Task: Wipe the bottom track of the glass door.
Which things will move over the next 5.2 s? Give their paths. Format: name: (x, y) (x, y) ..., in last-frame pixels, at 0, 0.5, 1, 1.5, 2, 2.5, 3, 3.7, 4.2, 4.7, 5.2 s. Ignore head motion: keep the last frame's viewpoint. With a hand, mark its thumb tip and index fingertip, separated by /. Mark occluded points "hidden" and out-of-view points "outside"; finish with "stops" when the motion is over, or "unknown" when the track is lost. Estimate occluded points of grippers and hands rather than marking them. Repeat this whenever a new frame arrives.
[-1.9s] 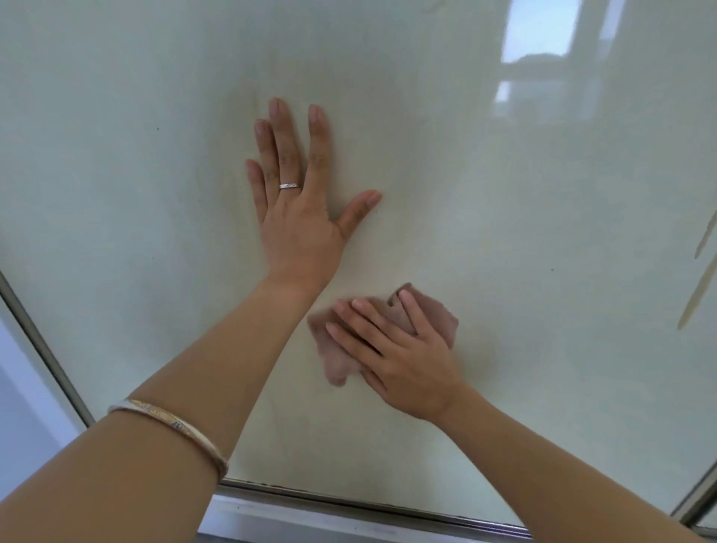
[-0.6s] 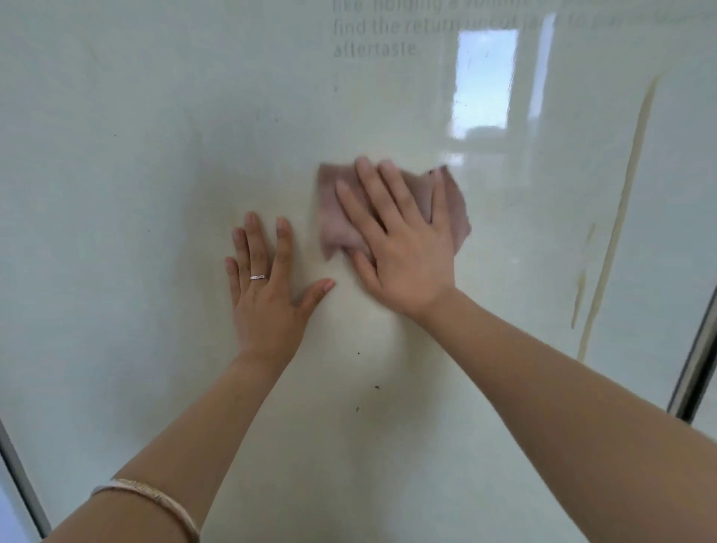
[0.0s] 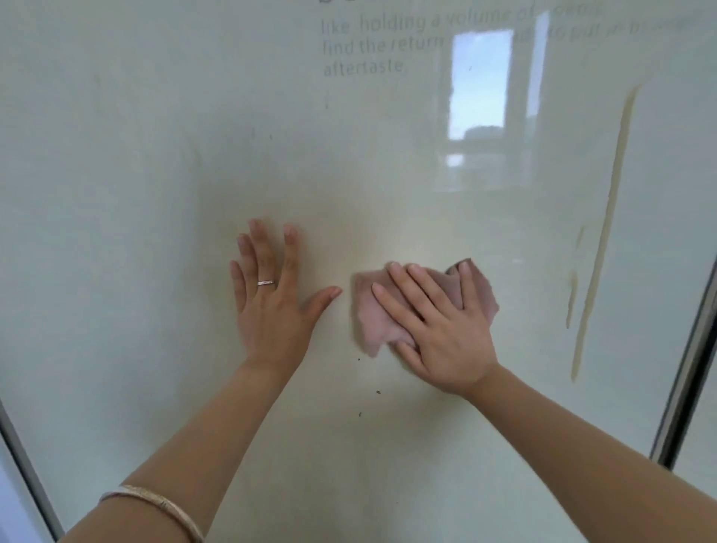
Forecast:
pink cleaning cloth: (423, 305) (566, 249) (592, 180) (611, 200) (597, 277) (596, 281) (579, 404) (527, 333) (515, 343) (543, 308) (534, 181)
left hand: (339, 275)/(285, 222) (477, 204)/(427, 126) (493, 194)/(437, 128) (488, 201)/(437, 125) (486, 204)/(443, 122) (485, 202)/(445, 117) (481, 292)/(441, 225) (482, 290)/(441, 223) (482, 291)/(443, 222) (482, 293)/(444, 226) (464, 158)/(427, 75)
right hand: (388, 321)/(383, 285) (511, 263)/(538, 207) (535, 196)/(570, 136) (552, 215)/(581, 159) (541, 294)/(572, 234) (545, 294)/(587, 236) (536, 411)/(574, 368) (487, 343)/(523, 294) (475, 356)/(502, 309) (500, 326)/(532, 276) (480, 210)/(507, 152)

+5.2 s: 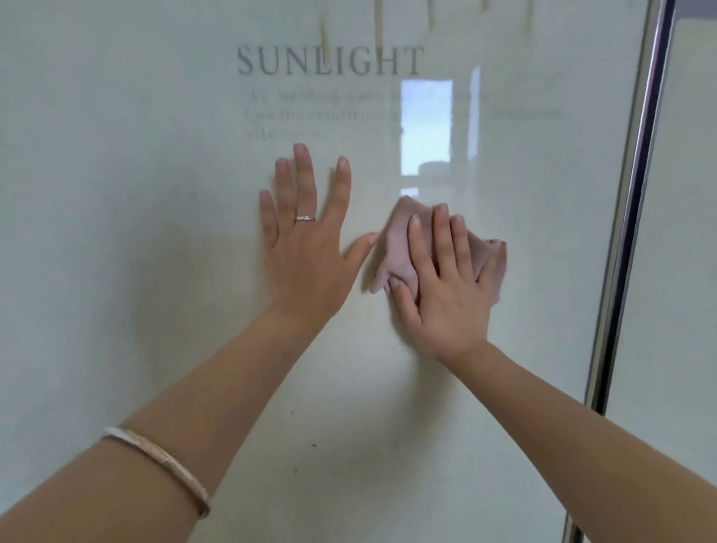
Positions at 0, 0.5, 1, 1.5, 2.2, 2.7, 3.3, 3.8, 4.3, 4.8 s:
pink cleaning cloth: (439, 249) (422, 86) (441, 2) outside (399, 36) outside outside outside (375, 40) (444, 41)
left hand: (374, 229)/(336, 159) (319, 100)/(249, 8) (312, 96)/(237, 2) (310, 97)/(238, 5) (309, 98)/(234, 4) (307, 95)/outside (304, 94)/outside (305, 99)/(231, 8) stops
right hand: (395, 273)/(416, 221) (371, 109)/(388, 49) (391, 6)/outside outside (350, 60)/outside outside outside (282, 20)/outside (332, 69)/(330, 14) (391, 57)/outside

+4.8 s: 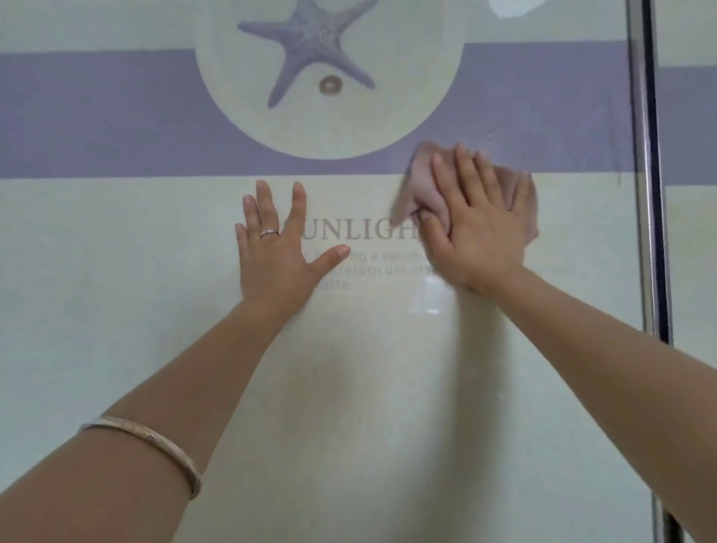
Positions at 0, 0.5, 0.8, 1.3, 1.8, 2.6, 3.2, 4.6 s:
pink cleaning cloth: (468, 196) (490, 232) (440, 266) (416, 326) (421, 295) (456, 307) (434, 168) hidden
left hand: (344, 242)/(293, 178) (344, 241)/(291, 179) (345, 241)/(293, 177) (343, 246)/(293, 180) (345, 245)/(297, 180) (344, 245)/(295, 179) (419, 157)/(425, 142) unknown
right hand: (422, 208)/(434, 155) (445, 236)/(467, 186) (404, 286)/(397, 234) (379, 353)/(369, 299) (377, 318)/(380, 264) (414, 330)/(408, 277) (421, 161)/(424, 172) unknown

